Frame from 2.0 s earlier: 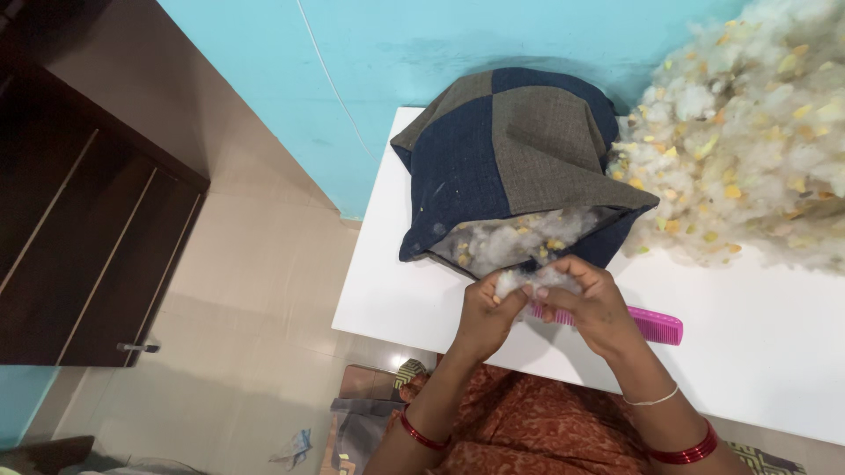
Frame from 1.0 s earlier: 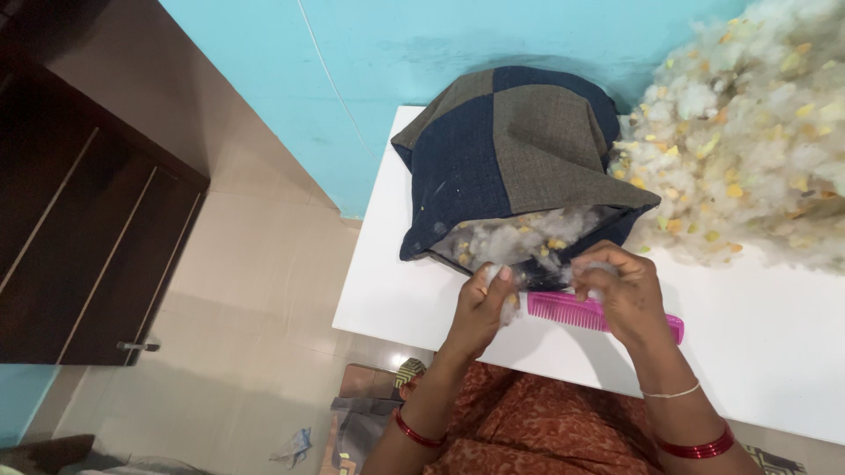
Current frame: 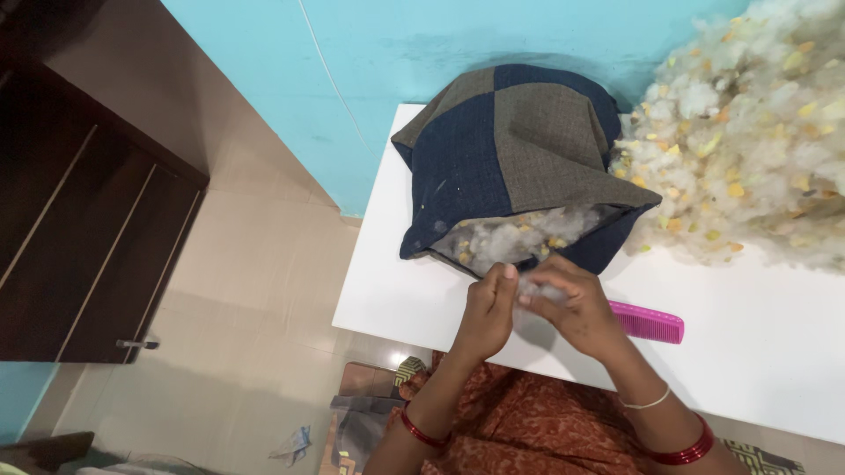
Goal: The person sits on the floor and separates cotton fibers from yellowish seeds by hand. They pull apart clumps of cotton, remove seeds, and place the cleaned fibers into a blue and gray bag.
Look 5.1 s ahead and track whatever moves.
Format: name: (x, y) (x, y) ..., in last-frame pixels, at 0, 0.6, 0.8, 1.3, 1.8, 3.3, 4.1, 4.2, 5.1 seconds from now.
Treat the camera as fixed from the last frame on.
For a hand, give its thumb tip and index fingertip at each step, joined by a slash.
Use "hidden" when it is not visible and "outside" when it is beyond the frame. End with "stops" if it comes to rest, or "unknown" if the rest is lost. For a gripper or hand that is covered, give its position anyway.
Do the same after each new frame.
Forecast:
small clump of white cotton fiber: (531, 288) (539, 284) (533, 286) (535, 290) (524, 279) (506, 287) (508, 284) (512, 292) (512, 274)
left hand: (511, 271)/(516, 295) (514, 270)/(516, 295) (513, 267)/(507, 296) (515, 271)/(510, 299) (489, 264)/(485, 295) (504, 276)/(506, 283) (486, 263)/(505, 268) (484, 259)/(510, 261) (503, 271)/(486, 246)
right hand: (526, 295)/(523, 285) (532, 290)/(526, 267) (541, 289)/(535, 285) (521, 297)/(517, 283) (562, 274)/(565, 270) (553, 247)/(555, 227) (564, 278)/(562, 264) (527, 309)/(525, 281) (560, 288)/(556, 277)

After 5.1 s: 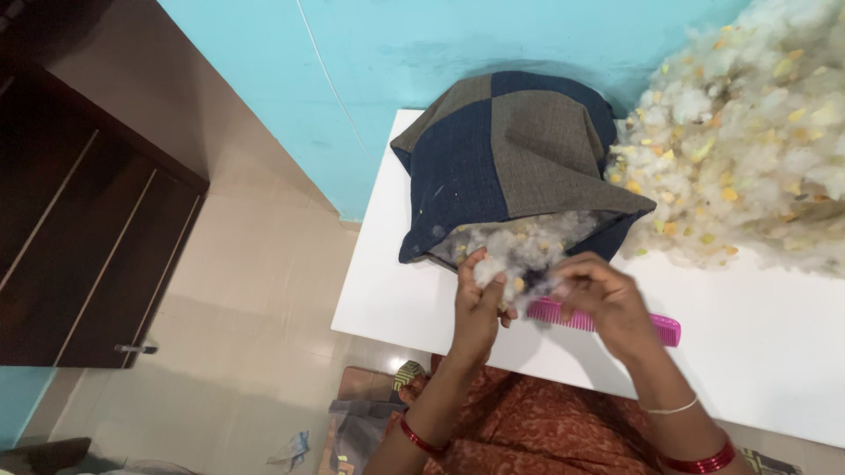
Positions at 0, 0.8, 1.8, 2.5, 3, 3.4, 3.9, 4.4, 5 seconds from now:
small clump of white cotton fiber: (510, 280) (513, 279) (479, 275) (520, 284) (526, 290) (523, 286) (514, 286) (523, 289) (525, 290)
left hand: (501, 277)/(484, 252) (509, 289)/(514, 301) (482, 286)/(486, 296) (519, 301)/(524, 307) (524, 295)/(532, 286) (521, 288)/(529, 288) (509, 284)/(518, 284) (514, 289)/(520, 289) (516, 291)/(524, 290)
right hand: (557, 294)/(553, 282) (569, 272)/(565, 269) (567, 258)/(567, 258) (547, 281)/(543, 264) (546, 288)/(548, 287) (567, 276)/(559, 270) (573, 268)/(571, 272) (569, 266)/(569, 276) (540, 283)/(537, 285)

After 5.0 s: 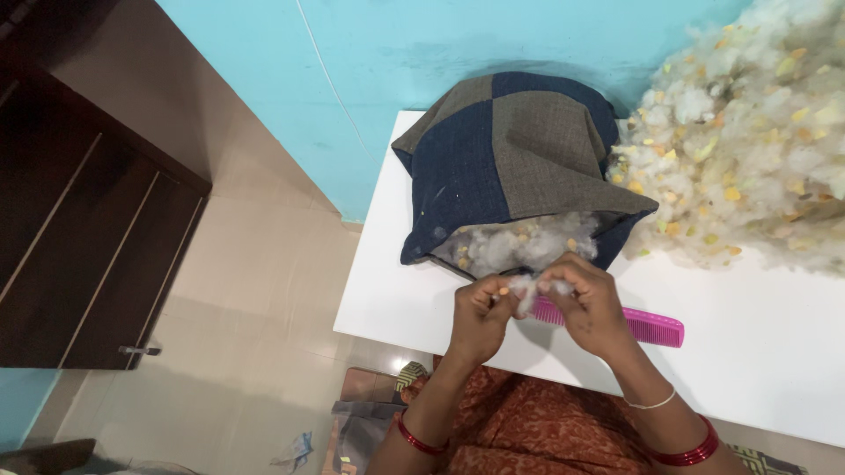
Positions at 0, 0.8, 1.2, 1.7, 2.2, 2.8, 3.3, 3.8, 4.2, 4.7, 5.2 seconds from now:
small clump of white cotton fiber: (527, 289) (518, 281) (529, 287) (523, 278) (532, 282) (540, 291) (539, 291) (543, 278) (543, 279) (532, 284) (565, 268)
left hand: (518, 290)/(526, 289) (502, 282)/(511, 279) (521, 285)/(525, 290) (502, 271)/(509, 275) (514, 280)/(519, 283) (534, 297)/(538, 291) (519, 288)/(526, 295) (515, 281)/(521, 276) (518, 278)/(526, 285) (518, 279)/(533, 289) (525, 277)/(526, 275)
right hand: (542, 282)/(539, 284) (565, 275)/(562, 275) (540, 286)/(537, 288) (586, 258)/(585, 255) (556, 281)/(551, 283) (537, 302)/(537, 290) (549, 302)/(571, 299) (571, 282)/(570, 280) (572, 282)/(579, 278) (535, 298)/(529, 279) (604, 249)/(623, 254)

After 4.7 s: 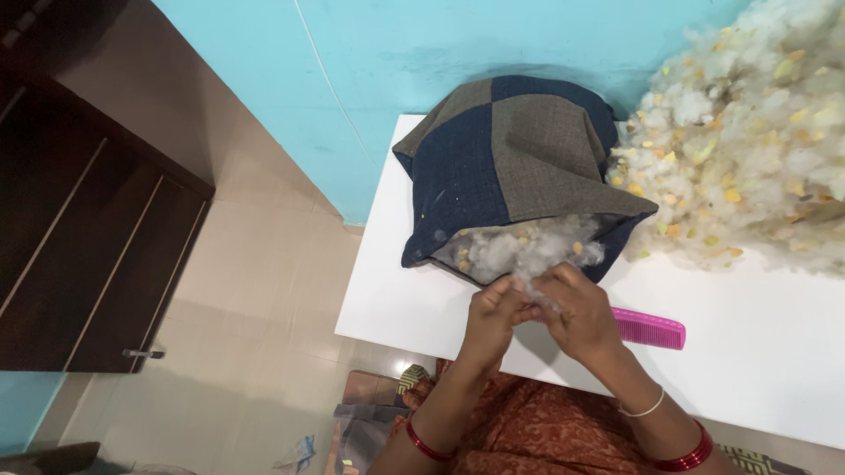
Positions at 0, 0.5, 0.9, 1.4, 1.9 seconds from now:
small clump of white cotton fiber: (531, 286) (563, 270) (548, 258) (550, 242) (570, 254)
left hand: (516, 281)/(532, 291) (523, 280)/(525, 277) (530, 275)/(537, 249) (543, 287)/(544, 259) (542, 290)/(545, 266)
right hand: (533, 300)/(527, 282) (602, 251)/(621, 256) (554, 306)/(544, 274) (568, 259)/(559, 236) (620, 274)/(606, 267)

